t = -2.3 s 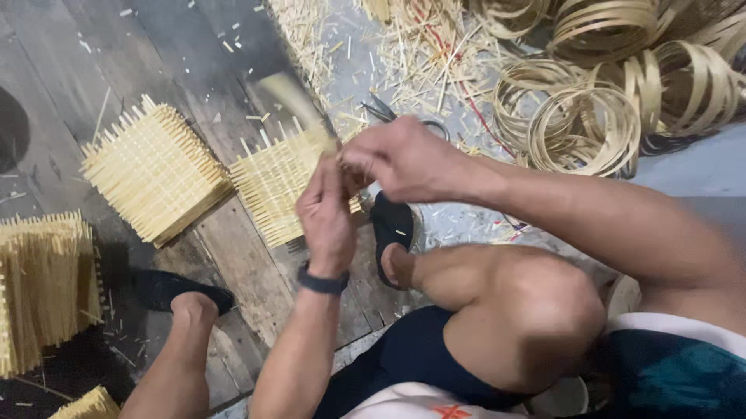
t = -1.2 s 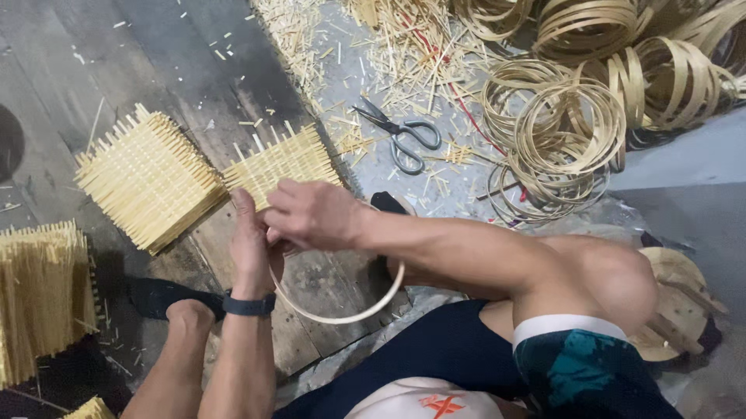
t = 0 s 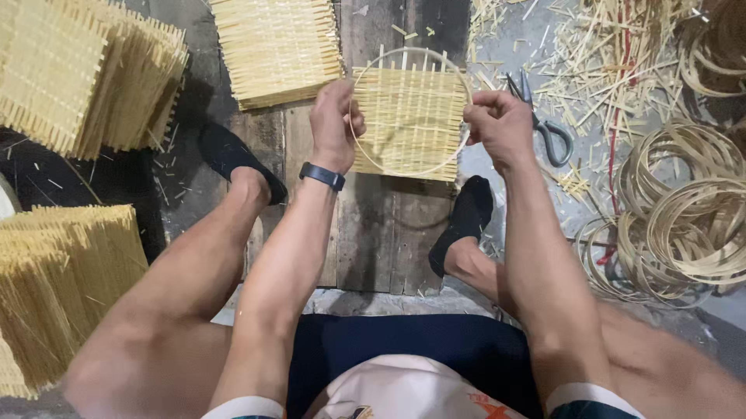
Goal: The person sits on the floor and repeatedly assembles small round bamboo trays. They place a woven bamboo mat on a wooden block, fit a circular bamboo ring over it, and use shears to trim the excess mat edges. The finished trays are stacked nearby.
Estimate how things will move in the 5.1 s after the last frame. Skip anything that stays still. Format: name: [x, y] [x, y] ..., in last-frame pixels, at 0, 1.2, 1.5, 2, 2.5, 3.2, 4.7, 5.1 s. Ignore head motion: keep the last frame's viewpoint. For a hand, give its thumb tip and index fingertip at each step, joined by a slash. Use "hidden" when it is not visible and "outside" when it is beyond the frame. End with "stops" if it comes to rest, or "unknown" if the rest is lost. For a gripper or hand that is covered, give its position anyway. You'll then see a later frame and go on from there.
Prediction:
thin bamboo ring: [409, 112] [410, 131] [411, 130] [416, 129] [413, 127] [414, 137] [428, 132] [421, 139]
woven bamboo mat: [408, 121] [408, 121] [408, 121] [414, 119] [414, 113] [418, 124] [435, 133] [428, 134]
round dark wooden block: hidden hidden hidden hidden hidden hidden [429, 126] [421, 139]
left hand: [346, 82]/[351, 94] [366, 134]/[358, 129] [368, 128]/[362, 128] [381, 101]/[381, 91] [401, 83]/[402, 80] [408, 89]/[402, 88] [406, 166]/[416, 157] [350, 151]/[353, 144]
right hand: [468, 106]/[469, 105] [457, 125]/[461, 123] [458, 126]/[462, 125] [403, 173]/[415, 111] [392, 176]/[389, 135] [435, 73]/[429, 80] [521, 148]/[527, 137] [398, 162]/[392, 116]

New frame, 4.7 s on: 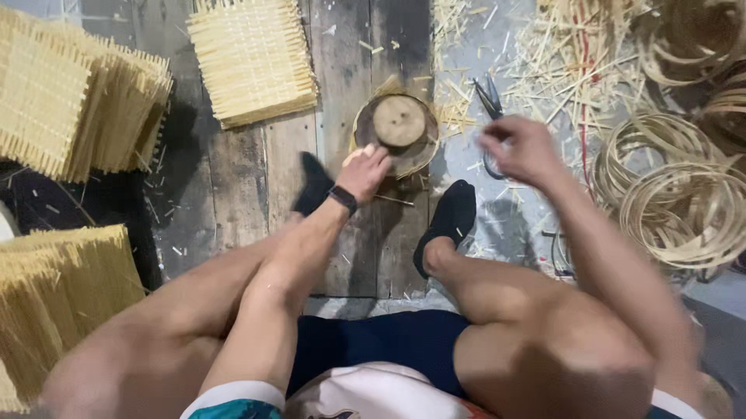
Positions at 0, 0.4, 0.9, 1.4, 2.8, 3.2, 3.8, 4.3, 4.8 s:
thin bamboo ring: [396, 135] [392, 142] [399, 136] [398, 139] [398, 144] [394, 150] stops
round dark wooden block: [397, 129] [392, 142] [398, 137] [399, 138] [398, 144] [394, 150] stops
large metal shears: [494, 116] [494, 116] [494, 116] [504, 151] [475, 140] [459, 142] stops
left hand: [379, 169]/[388, 159] [325, 158]/[327, 152] [356, 142]/[348, 130] [417, 166]/[393, 113] [408, 178]/[415, 121] [408, 184]/[406, 128] [404, 185]/[411, 130] [413, 182]/[417, 135] [412, 183]/[416, 136]
right hand: [482, 143]/[489, 132] [372, 165]/[361, 123] [386, 150]/[391, 114] [505, 187]/[516, 170] [474, 155]/[490, 150] [473, 151]/[485, 145] [469, 154]/[487, 145] [469, 156]/[483, 146] [469, 161]/[487, 153]

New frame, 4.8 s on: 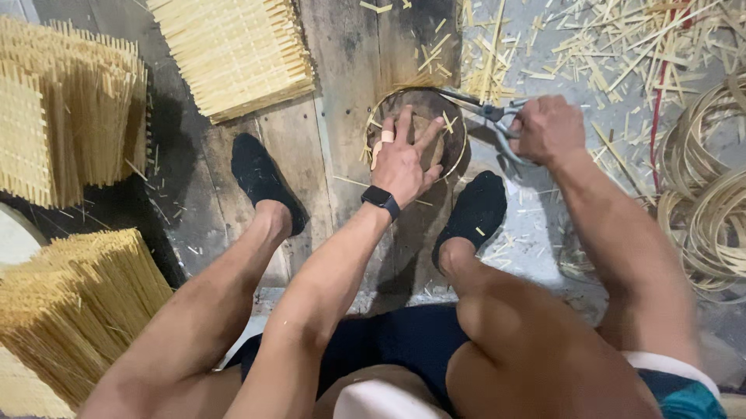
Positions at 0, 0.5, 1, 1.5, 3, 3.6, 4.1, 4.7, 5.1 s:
large metal shears: [494, 114] [492, 106] [488, 104] [483, 103] [479, 110] [570, 82] stops
left hand: [436, 172]/[442, 118] [414, 181]/[444, 137] [418, 172]/[437, 131] [429, 175]/[414, 109] [414, 177]/[435, 121] [366, 158]/[360, 155] [374, 159]/[370, 156] [385, 169]/[383, 170] [373, 126]/[368, 117]
right hand: [508, 131]/[532, 120] [515, 121]/[531, 105] [513, 113]/[533, 105] [510, 115]/[527, 102] [505, 121]/[518, 111] [495, 126]/[512, 112] [459, 130]/[463, 134] [457, 148]/[463, 149] [461, 128]/[464, 119]

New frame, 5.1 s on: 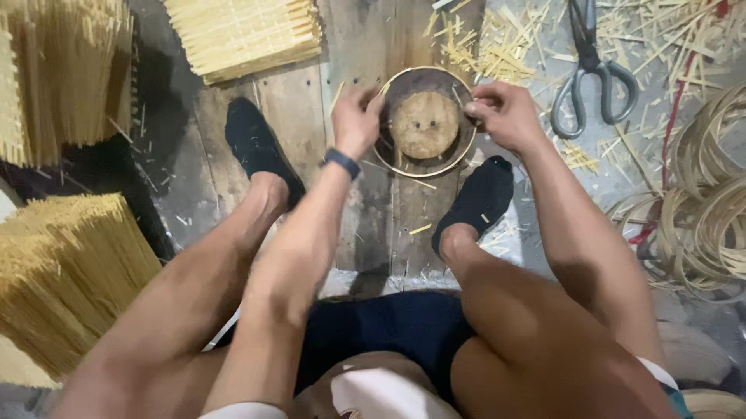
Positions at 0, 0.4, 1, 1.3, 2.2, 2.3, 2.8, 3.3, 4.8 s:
thin bamboo ring: [424, 122] [429, 121] [440, 139] [445, 142] [407, 126] [411, 136] hidden hidden hidden
round dark wooden block: [424, 123] [430, 123] [449, 142] [456, 143] [534, 130] [539, 129] [492, 125] [416, 90] [410, 92]
short stack of woven mats: [245, 35] [245, 35] [245, 35] [245, 35] [245, 35] [245, 35] [245, 35] outside outside
woven bamboo mat: [241, 27] [241, 27] [241, 27] [241, 27] [241, 27] [241, 27] [241, 27] outside outside
left hand: [377, 101]/[372, 92] [403, 85]/[396, 78] [419, 104]/[414, 98] [424, 112]/[425, 101] [363, 134]/[361, 135] [365, 144]/[368, 143] [450, 110]/[445, 118] [284, 53]/[270, 9] [296, 18]/[310, 5]
right hand: [471, 108]/[474, 99] [475, 108]/[478, 107] [442, 147]/[490, 114] [433, 170]/[482, 121] [538, 161]/[572, 111] [545, 161]/[579, 114] [526, 142]/[510, 103] [453, 111]/[447, 106] [497, 118]/[487, 126]

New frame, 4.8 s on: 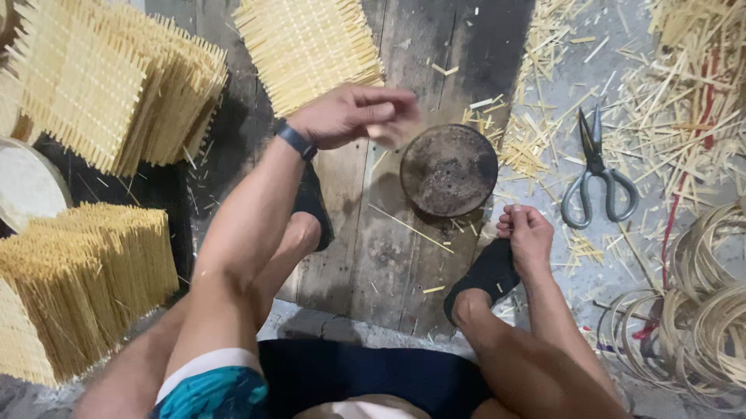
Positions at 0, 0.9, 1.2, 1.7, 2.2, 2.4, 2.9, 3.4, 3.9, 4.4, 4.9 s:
woven bamboo mat: [308, 45] [311, 46] [284, 12] [454, 170] [452, 170] [450, 171] [452, 170] [456, 171] [457, 168] [458, 174] [458, 174]
thin bamboo ring: hidden hidden hidden hidden hidden hidden hidden hidden hidden outside [525, 317]
left hand: [376, 102]/[387, 94] [264, 77]/[262, 79] [227, 20]/[222, 28] [400, 171]/[395, 161] [405, 166]/[400, 159] [404, 166]/[398, 157] [405, 172]/[396, 162] [402, 174]/[396, 163] [391, 158]/[373, 139] [361, 130]/[346, 115] [492, 174]/[543, 216]
right hand: [515, 206]/[505, 211] [458, 311]/[466, 295] [519, 239]/[512, 234] [492, 185]/[501, 181] [490, 186]/[505, 180] [490, 186]/[505, 181] [492, 187]/[503, 183] [491, 189]/[502, 184] outside outside [489, 259]/[496, 247]

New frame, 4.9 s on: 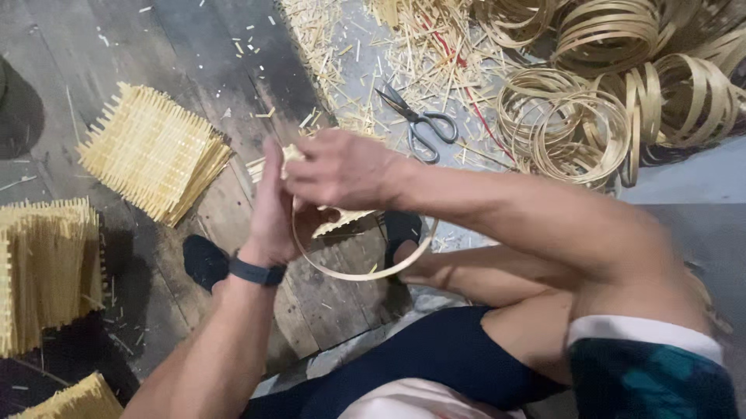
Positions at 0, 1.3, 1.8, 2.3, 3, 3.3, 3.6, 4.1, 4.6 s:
thin bamboo ring: [364, 215] [311, 171] [306, 150] [300, 171] [311, 182] [311, 184] [316, 184] stops
left hand: [262, 141]/[326, 150] [242, 150]/[249, 175] [237, 157]/[250, 176] [256, 187]/[253, 181] [275, 201]/[268, 200] [276, 204]/[269, 201] [280, 202]/[273, 201] [282, 204]/[280, 203] [280, 204]/[268, 206]
right hand: [304, 192]/[298, 180] [338, 105]/[360, 124] [355, 93]/[372, 122] [334, 148]/[338, 137] [343, 160]/[346, 154] [342, 161]/[346, 155] [346, 162]/[348, 157] [350, 165]/[355, 166] [347, 164]/[354, 157]

